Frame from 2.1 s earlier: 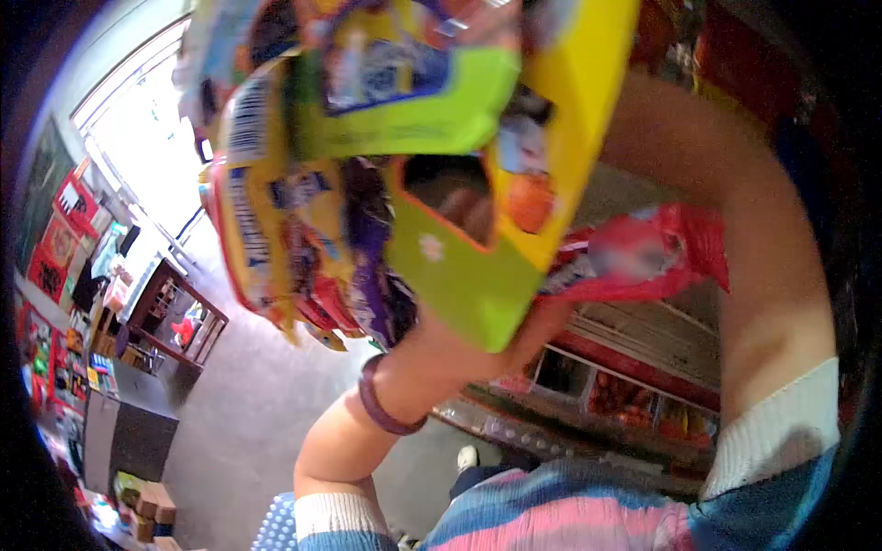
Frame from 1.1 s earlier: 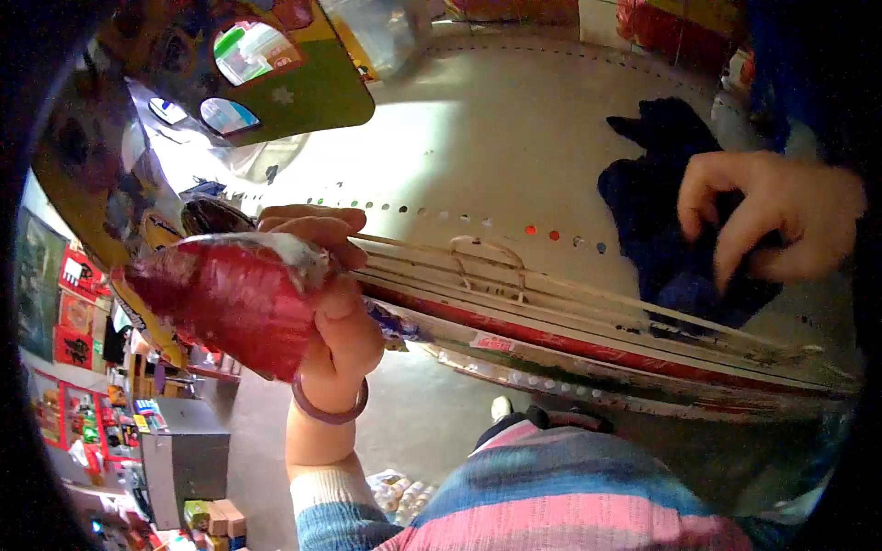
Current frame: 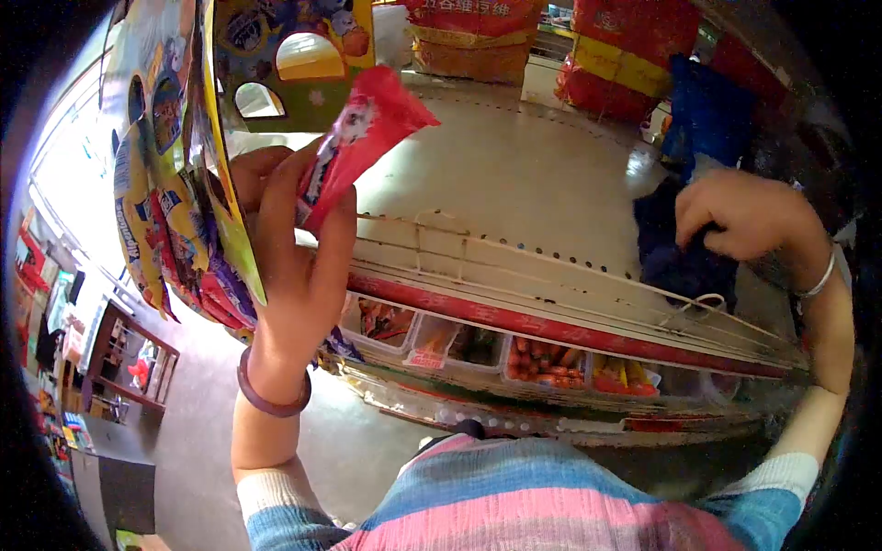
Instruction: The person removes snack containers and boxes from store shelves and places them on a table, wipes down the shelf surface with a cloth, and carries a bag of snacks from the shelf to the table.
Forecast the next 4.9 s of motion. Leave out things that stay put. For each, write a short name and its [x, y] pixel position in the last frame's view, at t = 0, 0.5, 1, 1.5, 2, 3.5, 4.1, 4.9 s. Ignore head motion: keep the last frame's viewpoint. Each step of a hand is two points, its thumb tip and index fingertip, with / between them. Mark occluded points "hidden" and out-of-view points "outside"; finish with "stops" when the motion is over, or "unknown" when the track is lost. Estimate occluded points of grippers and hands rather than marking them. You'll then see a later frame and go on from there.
red candy packet: [358, 141] [394, 154] [296, 174] [316, 175] stops
dark blue cloth: [682, 248] [679, 289] [679, 289] [681, 236] [527, 111] [615, 155] [643, 247] [757, 303]
left hand: [343, 194]/[325, 143] [342, 254]/[253, 129] [317, 343]/[280, 284] [433, 243]/[408, 184] [411, 204]/[387, 153] [479, 208]/[451, 157] [420, 232]/[408, 184] [407, 247]/[412, 192]
right hand: [697, 244]/[674, 236] [395, 161]/[395, 152] [252, 199]/[283, 197] [692, 260]/[662, 213] [458, 67]/[431, 50] [572, 138]/[552, 117] [631, 246]/[597, 219] [754, 304]/[739, 280]

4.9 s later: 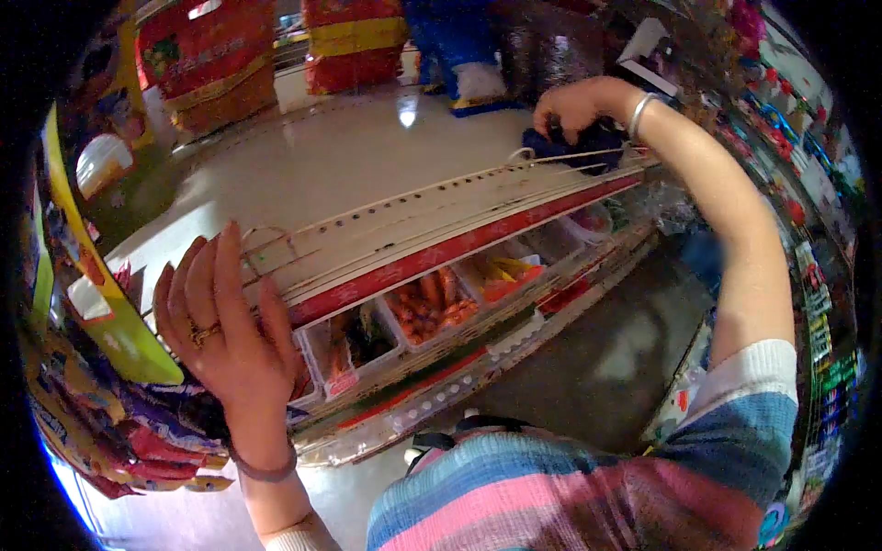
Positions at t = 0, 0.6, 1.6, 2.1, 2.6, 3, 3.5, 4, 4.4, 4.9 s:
dark blue cloth: [576, 143] [601, 118] [693, 136] [766, 191] [675, 295] [596, 482] outside outside outside outside
left hand: [254, 285]/[229, 232] [368, 216]/[338, 158] [457, 231]/[450, 168] [691, 235]/[698, 187] [650, 325]/[644, 311] [555, 536]/[533, 522] outside outside outside outside
right hand: [573, 145]/[548, 138] [556, 119]/[531, 104] [647, 93]/[619, 74] [753, 180]/[740, 156] [684, 281]/[674, 274] [620, 415]/[600, 422] outside outside outside outside

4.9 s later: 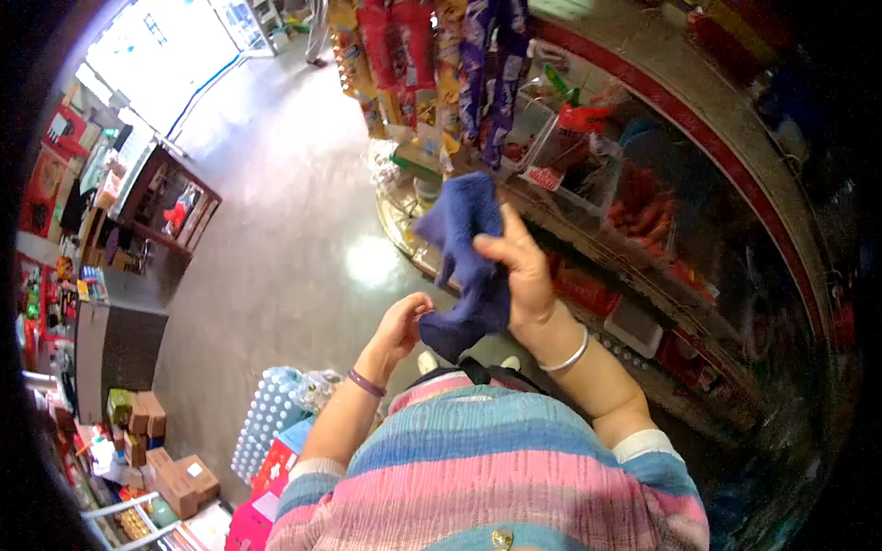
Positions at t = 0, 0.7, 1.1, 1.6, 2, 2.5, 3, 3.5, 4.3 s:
dark blue cloth: [466, 264] [587, 266] [661, 287] [795, 359] [795, 387] [800, 377] [798, 385] hidden hidden
blue bag of rock sugar: [788, 117] [788, 117] [788, 117] [788, 117] [797, 113] [786, 105] [792, 114] [786, 111] [795, 65]
left hand: [423, 299]/[433, 304] [598, 237]/[615, 233] [672, 269]/[664, 254] unknown
right hand: [474, 244]/[470, 191] [650, 316]/[639, 252] [709, 319]/[701, 282] [826, 368]/[816, 331] [816, 392]/[812, 372] [820, 375]/[814, 361] [821, 378]/[816, 364] unknown

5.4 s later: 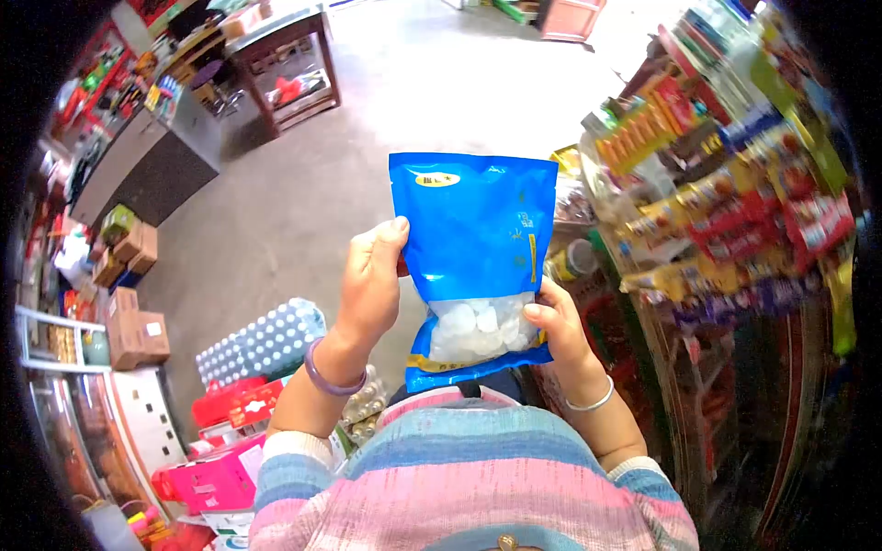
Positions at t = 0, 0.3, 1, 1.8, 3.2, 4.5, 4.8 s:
blue bag of rock sugar: [473, 264] [393, 125] [254, 53] [259, 1] outside hidden hidden
left hand: [396, 217]/[423, 248] [337, 123]/[358, 141] [232, 70]/[246, 69] [247, 21]/[246, 27] outside [479, 94]/[496, 93] [509, 214]/[530, 222]
right hand: [527, 309]/[504, 280] [450, 177]/[431, 168] [291, 61]/[285, 72] [275, 12]/[275, 17] [277, 15]/[281, 14] [400, 175]/[410, 185] [398, 302]/[408, 312]

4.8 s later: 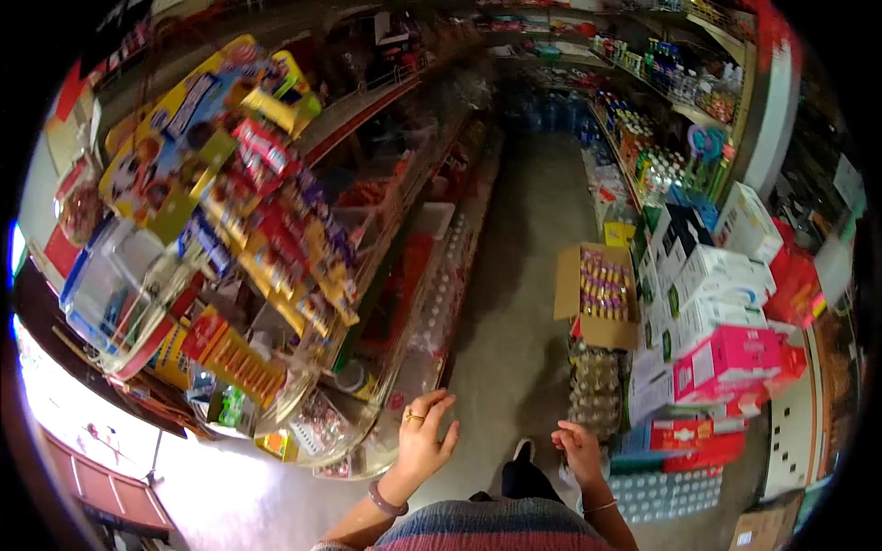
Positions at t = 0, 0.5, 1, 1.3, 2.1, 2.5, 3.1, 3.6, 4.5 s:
blue bag of rock sugar: hidden [304, 91] [304, 91] [304, 91] [312, 94] [332, 61] [417, 87] [464, 201] [552, 548]
left hand: [454, 422]/[450, 399] [466, 265]/[462, 243] [401, 151]/[403, 135] [384, 108]/[387, 93] [357, 75]/[333, 71] [358, 52]/[330, 60] [447, 93]/[415, 108] [492, 186]/[470, 226] [563, 533]/[561, 541]
right hand: [564, 433]/[560, 423] [528, 238]/[522, 232] [399, 81]/[390, 77] [334, 82]/[326, 78] [323, 90]/[310, 96] [351, 51]/[338, 65] [447, 83]/[418, 88] [482, 186]/[454, 208] [535, 523]/[538, 521]

